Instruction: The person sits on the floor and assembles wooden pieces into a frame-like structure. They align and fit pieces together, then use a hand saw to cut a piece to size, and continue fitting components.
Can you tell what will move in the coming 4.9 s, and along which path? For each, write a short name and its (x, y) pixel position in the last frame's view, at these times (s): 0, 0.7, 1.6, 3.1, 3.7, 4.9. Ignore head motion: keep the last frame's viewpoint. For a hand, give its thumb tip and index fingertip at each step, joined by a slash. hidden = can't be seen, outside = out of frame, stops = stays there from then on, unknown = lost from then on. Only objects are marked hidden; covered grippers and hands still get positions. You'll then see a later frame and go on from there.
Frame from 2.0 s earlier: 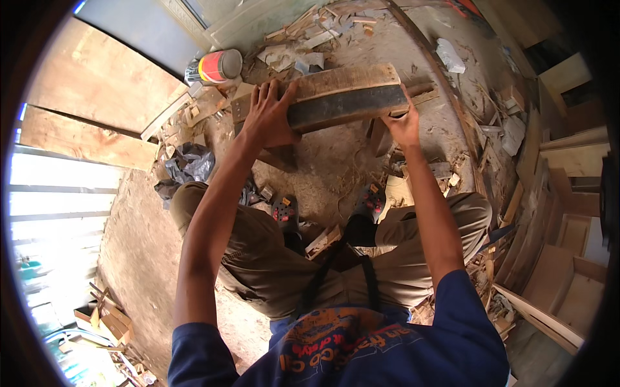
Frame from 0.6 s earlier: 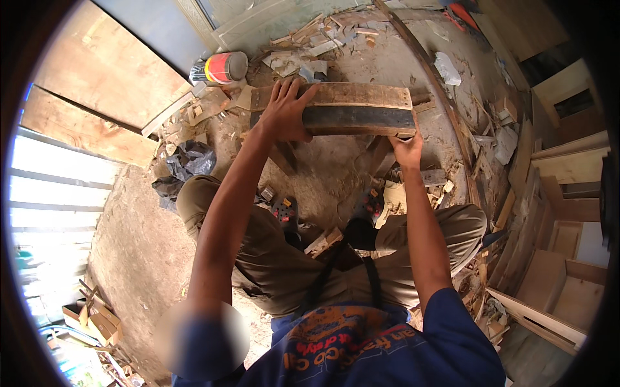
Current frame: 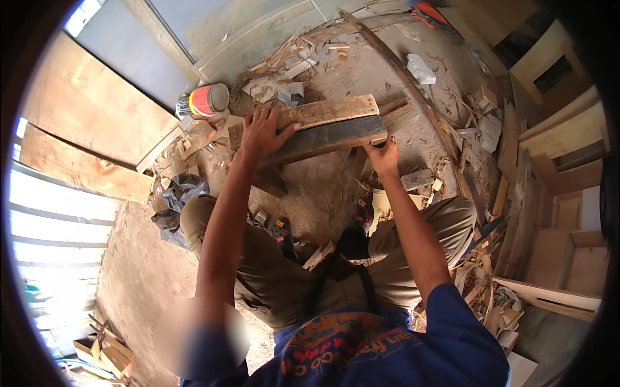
black-topped wooden U-shaped frame: (315, 138) (309, 131) (329, 136) (337, 125) (348, 124) (335, 126)
short brown wooden beam: (391, 105) (391, 105) (391, 105) (381, 113) (419, 89) (397, 186)
left hand: (297, 127)/(277, 104) (300, 133)/(275, 100) (301, 156)/(283, 107) (300, 154)/(275, 112) (306, 155)/(283, 115) (308, 128)/(285, 105)
right hand: (360, 139)/(373, 130) (359, 133)/(373, 123) (368, 144)/(394, 125) (349, 136)/(349, 125) (421, 83)/(430, 78) (410, 158)/(401, 163)

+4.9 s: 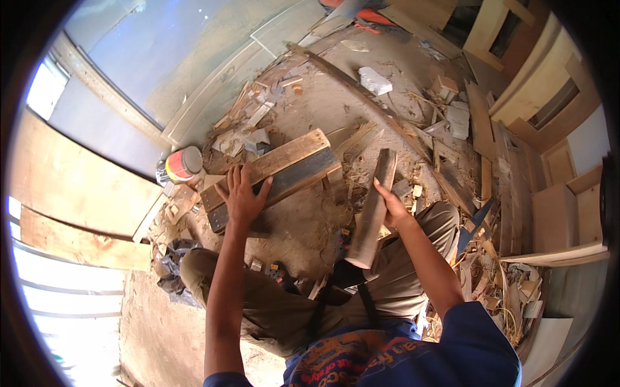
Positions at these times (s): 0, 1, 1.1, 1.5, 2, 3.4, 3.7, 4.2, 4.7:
light wooden U-shaped frame: (269, 164) (267, 165) (268, 165) (267, 172) (265, 167) (267, 173) (261, 163) (260, 152) (256, 157)
black-topped wooden U-shaped frame: (281, 184) (283, 185) (283, 187) (283, 200) (275, 225) stops
short brown wooden beam: (373, 208) (375, 211) (375, 209) (359, 193) (357, 207) (395, 209) (391, 214) (379, 215) (381, 212)
left hand: (271, 181)/(246, 163) (272, 183)/(246, 161) (277, 184)/(246, 160) (289, 202)/(247, 164) (270, 177)/(247, 160) (280, 190)/(257, 166) (271, 179)/(250, 158) (266, 165)/(244, 149) (269, 163)/(246, 149)
right hand: (376, 180)/(371, 185) (385, 187)/(361, 193) (376, 189)/(361, 189) (346, 191)/(355, 172) (343, 210)/(355, 188) (403, 176)/(384, 183) (403, 184)/(383, 190) (394, 188)/(365, 188) (394, 182)/(371, 193)

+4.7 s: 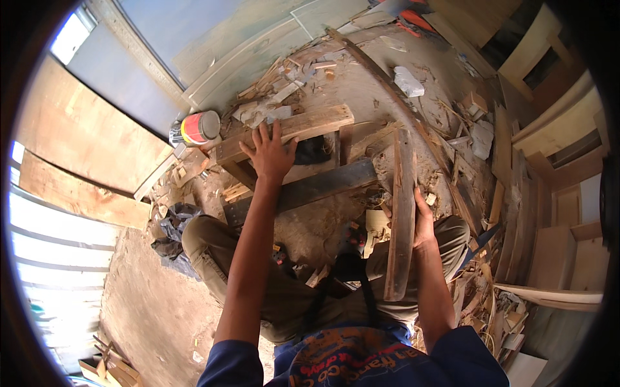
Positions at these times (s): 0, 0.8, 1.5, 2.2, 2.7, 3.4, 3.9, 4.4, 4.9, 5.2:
light wooden U-shaped frame: (284, 131) (290, 135) (298, 141) (292, 130) (277, 122) (169, 123) (128, 162) (120, 183) (126, 180) (154, 151)
black-topped wooden U-shaped frame: (302, 191) (302, 191) (307, 182) (313, 223) (310, 221) (291, 167) (266, 164) (211, 221) stops
short brown wooden beam: (402, 213) (346, 222) (354, 197) (368, 233) (358, 235) (334, 179) (309, 137) (237, 152) (308, 170) (344, 190)
left hand: (296, 140)/(276, 120) (300, 145)/(278, 125) (300, 154)/(277, 133) (292, 147)/(273, 123) (276, 143)/(247, 122) (179, 149)/(151, 153) (143, 186)/(123, 198) (135, 199)/(118, 216) (141, 192)/(122, 207) (168, 171)/(142, 179)
right hand: (420, 186)/(395, 192) (375, 192)/(361, 190) (353, 176)/(364, 176) (367, 221)/(375, 215) (382, 213)/(367, 213) (354, 150)/(345, 149) (295, 103)/(294, 108) (219, 133)/(227, 137) (291, 158)/(298, 157) (338, 173)/(345, 171)

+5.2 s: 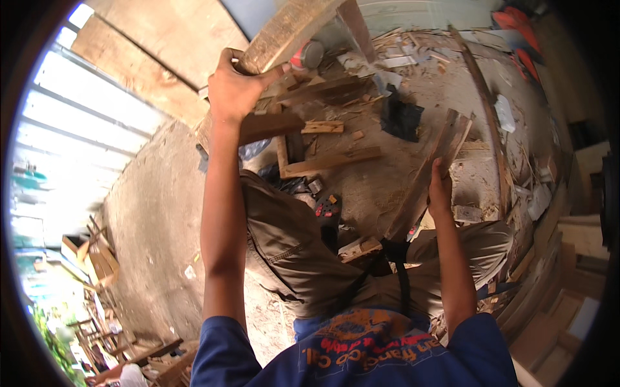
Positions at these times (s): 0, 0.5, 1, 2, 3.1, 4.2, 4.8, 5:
light wooden U-shaped frame: (276, 44) (411, 57) (501, 85) (426, 96) (428, 179) (419, 113) (425, 133) (424, 128)
short brown wooden beam: (428, 177) (474, 210) (553, 279) (460, 179) (452, 155) (465, 169) stops
left hand: (286, 70)/(242, 67) (417, 85)/(380, 58) (501, 112)/(494, 56) (478, 140)/(472, 126) (441, 164)/(442, 139) (445, 156)/(443, 142) (457, 147)/(451, 145) (455, 146)/(449, 144)
right hand: (435, 159)/(433, 160) (499, 195)/(484, 189) (574, 281)/(566, 260) (457, 193)/(468, 188) (444, 192)/(455, 187) (463, 176)/(469, 173) stops

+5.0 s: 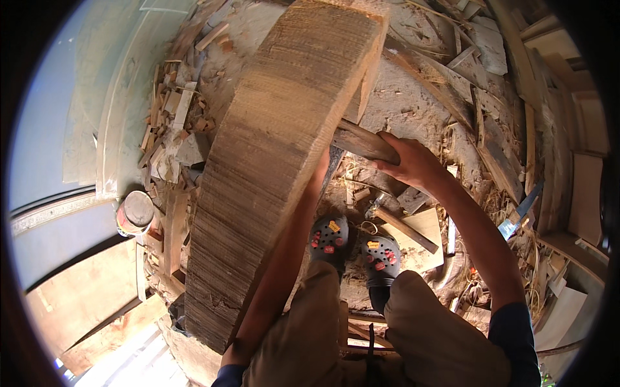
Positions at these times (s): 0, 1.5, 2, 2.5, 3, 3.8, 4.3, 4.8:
light wooden U-shaped frame: (271, 155) (183, 149) (199, 158) (211, 160) (225, 159) stops
short brown wooden beam: (373, 145) (390, 164) (392, 165) (394, 164) (398, 165) stops
wooden-handled machete: hidden (448, 234) (449, 239) (503, 216) (371, 205) (332, 184) (323, 193) (330, 184)
left hand: (327, 126)/(320, 123) (314, 123)/(310, 123) (317, 124)/(311, 124) (323, 124)/(315, 124) stops
right hand: (375, 168)/(382, 135) (455, 234)/(462, 231) (453, 241)/(452, 243) (496, 230)/(484, 234) (386, 220)/(382, 233) (338, 180)/(327, 189) (324, 194)/(315, 204) (337, 181)/(322, 194)

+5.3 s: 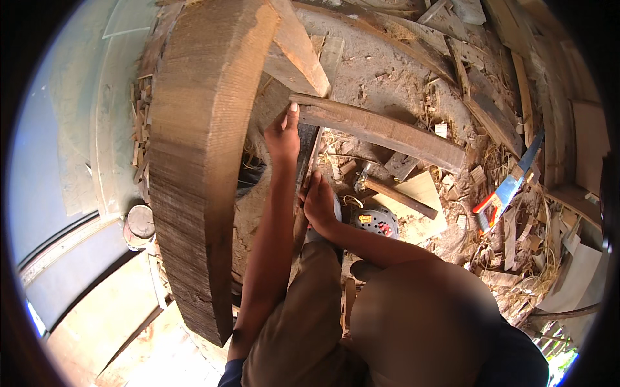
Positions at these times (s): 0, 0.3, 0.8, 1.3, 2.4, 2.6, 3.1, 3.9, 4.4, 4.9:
light wooden U-shaped frame: (197, 155) (191, 155) (191, 158) (200, 157) (232, 155) (228, 162) (226, 160) (226, 155) (217, 164) (195, 171)
short brown wooden beam: (381, 130) (383, 129) (380, 130) (384, 131) (377, 128) (375, 126) (378, 129) (379, 130) (378, 133) (370, 136)
wooden-handled machete: (313, 166) (314, 169) (317, 171) (314, 169) (357, 175) stops
left hand: (295, 103)/(291, 103) (296, 103)/(294, 104) (294, 105)/(291, 103) (296, 105)/(293, 104) (300, 104)/(296, 105) (299, 102)/(293, 104) (299, 98)/(290, 107) (291, 79)/(283, 74) (285, 87)/(279, 83) (286, 80)/(285, 81)
right hand: (318, 169)/(307, 184) (321, 165)/(308, 180) (320, 176)/(308, 191) (323, 167)/(309, 185) (369, 141)/(354, 105) (370, 145)/(352, 107) (372, 145)/(352, 107) (371, 147)/(352, 105) (363, 202)/(366, 197) (444, 169)/(431, 165)

